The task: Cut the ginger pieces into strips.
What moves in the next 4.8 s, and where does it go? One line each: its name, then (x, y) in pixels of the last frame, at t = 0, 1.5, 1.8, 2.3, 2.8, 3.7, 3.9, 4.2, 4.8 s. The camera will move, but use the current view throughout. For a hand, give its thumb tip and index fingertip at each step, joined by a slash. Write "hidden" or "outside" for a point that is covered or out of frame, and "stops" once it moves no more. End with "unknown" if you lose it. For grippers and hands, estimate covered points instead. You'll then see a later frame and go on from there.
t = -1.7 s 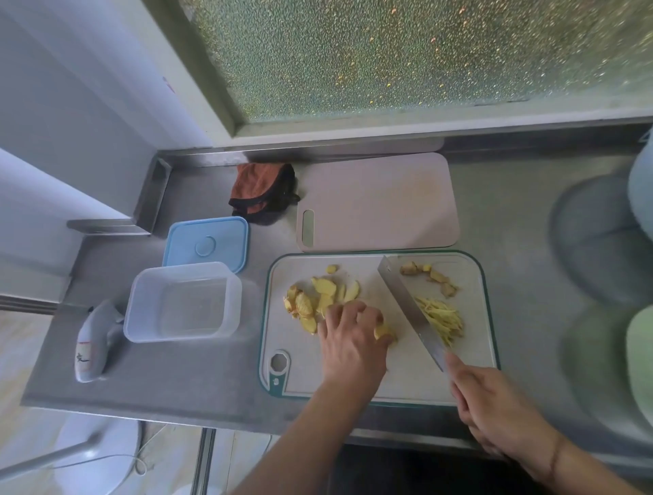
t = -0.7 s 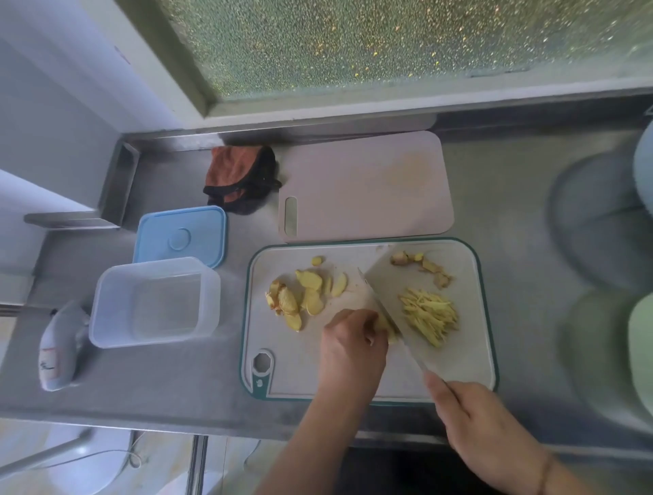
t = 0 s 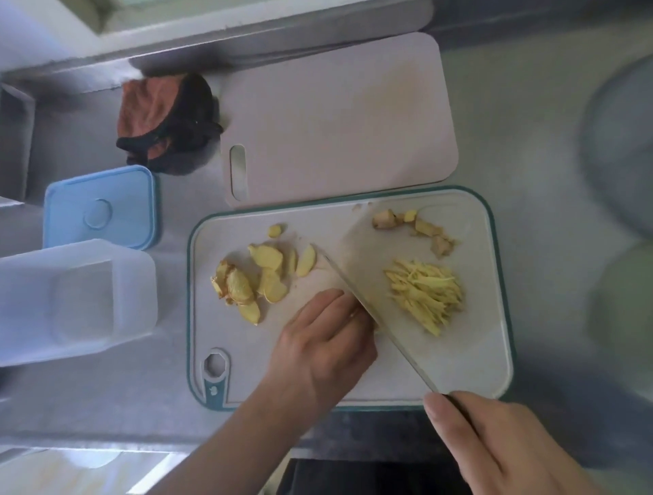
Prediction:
kitchen knife: hidden (387, 311) (387, 326) (383, 309) (380, 322) (379, 324) (376, 307) (374, 319) (374, 319)

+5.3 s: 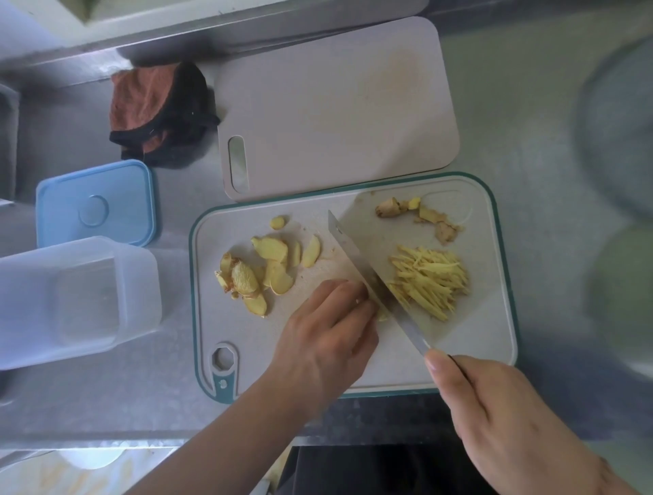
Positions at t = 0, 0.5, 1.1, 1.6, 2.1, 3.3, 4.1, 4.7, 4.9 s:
kitchen knife: (388, 298) (386, 309) (383, 310) (386, 304) (381, 307) (383, 305) (378, 306) (375, 310) (371, 292)
right hand: (437, 362)/(470, 409) (430, 375)/(453, 420) (429, 382)/(435, 416) (431, 367)/(467, 420) (426, 364)/(456, 418) (427, 362)/(465, 420) (426, 369)/(456, 424) (418, 375)/(453, 425) (411, 348)/(444, 403)

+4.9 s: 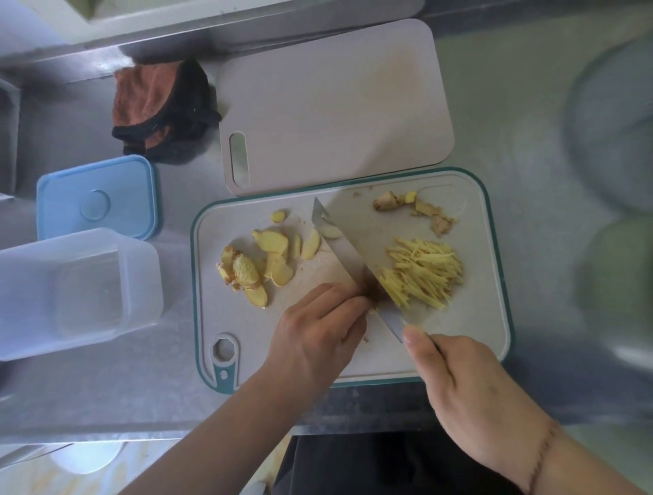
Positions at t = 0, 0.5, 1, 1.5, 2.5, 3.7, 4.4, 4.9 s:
kitchen knife: (370, 280) (375, 300) (370, 297) (376, 285) (368, 298) (381, 282) (404, 278) (406, 291)
stack of ginger slices: (370, 303) (368, 305) (367, 302) (367, 299) (365, 302) (366, 291) (379, 291) hidden
left hand: (358, 302)/(363, 301) (353, 306)/(362, 303) (355, 305)/(365, 301) (356, 306)/(361, 305) (352, 304)/(359, 301) (354, 304)/(359, 303) (364, 307)/(363, 303) (311, 326)/(330, 333)
right hand: (410, 332)/(441, 385) (423, 363)/(425, 403) (409, 348)/(443, 409) (414, 346)/(448, 399) (409, 354)/(440, 414) (414, 347)/(433, 398) (443, 334)/(460, 382) (455, 334)/(480, 396)

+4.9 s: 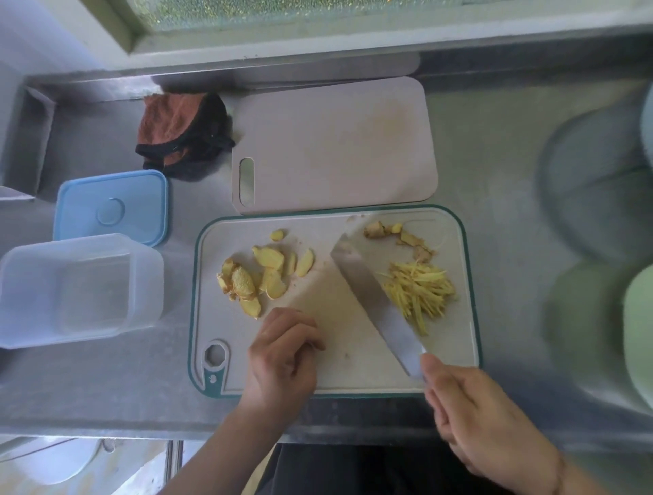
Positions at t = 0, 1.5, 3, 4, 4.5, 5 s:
kitchen knife: (385, 311) (386, 351) (407, 304) (418, 300) (412, 304) (419, 303)
oval ginger slice: (273, 286) (273, 286) (273, 286) (273, 286) (281, 273) (332, 329)
left hand: (297, 337)/(315, 346) (294, 259)/(305, 247) (281, 286)/(275, 278) (336, 328)/(333, 322) (278, 305)/(282, 280) (331, 314)/(343, 305)
right hand: (424, 351)/(444, 411) (437, 398)/(438, 375) (467, 391)/(479, 387) (460, 355)/(501, 397) (459, 364)/(508, 407) (462, 357)/(502, 400)

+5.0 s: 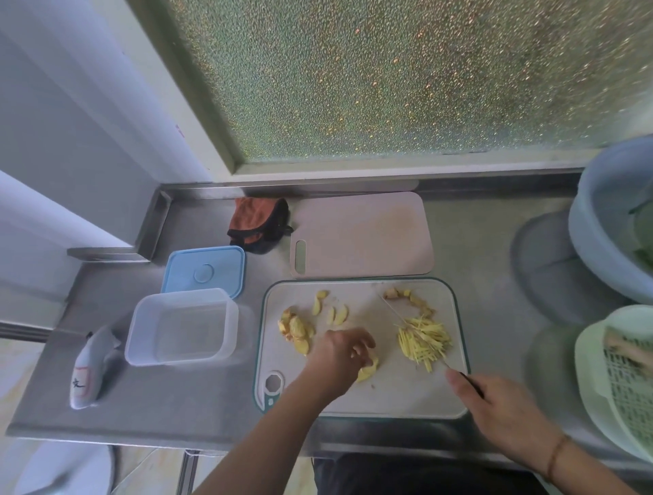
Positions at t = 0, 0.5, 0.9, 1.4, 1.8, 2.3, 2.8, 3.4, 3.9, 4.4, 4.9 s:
kitchen knife: (422, 339) (413, 344) (407, 364) (395, 364) (391, 351) (385, 347) (389, 356) (389, 352) (391, 351) (386, 344) (390, 352)
broad ginger slice: (368, 369) (371, 365) (375, 372) (381, 377) (387, 362) (386, 362) (384, 365) stops
oval ginger slice: (365, 357) (369, 363) (374, 369) (380, 375) (385, 360) (383, 359) (382, 363) stops
left hand: (361, 353)/(370, 346) (373, 366)/(371, 353) (387, 404)/(377, 365) (374, 378)/(381, 375) (375, 364)/(383, 360) (376, 365)/(381, 365) (371, 372)/(378, 363) (372, 374)/(377, 365) (373, 366)/(377, 362) stops
right hand: (450, 371)/(479, 406) (443, 373)/(470, 410) (432, 388)/(455, 434) (407, 403)/(411, 436) (414, 370)/(423, 410) (410, 371)/(436, 407) (418, 380)/(422, 414) (414, 379)/(433, 418) (421, 377)/(431, 415) (419, 369)/(425, 401) (427, 378)/(420, 406)

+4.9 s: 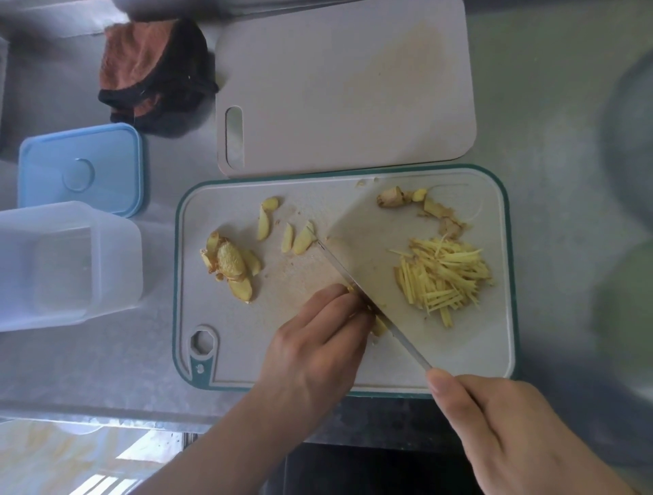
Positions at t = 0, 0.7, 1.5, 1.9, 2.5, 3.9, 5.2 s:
kitchen knife: (382, 315) (371, 301) (383, 316) (376, 311) (377, 304) (373, 317) (373, 306)
right hand: (456, 391)/(430, 407) (422, 362)/(457, 421) (435, 374)/(463, 437) (434, 383)/(442, 419) (432, 369)/(441, 413) (425, 390)/(462, 442) (424, 371)/(464, 433)

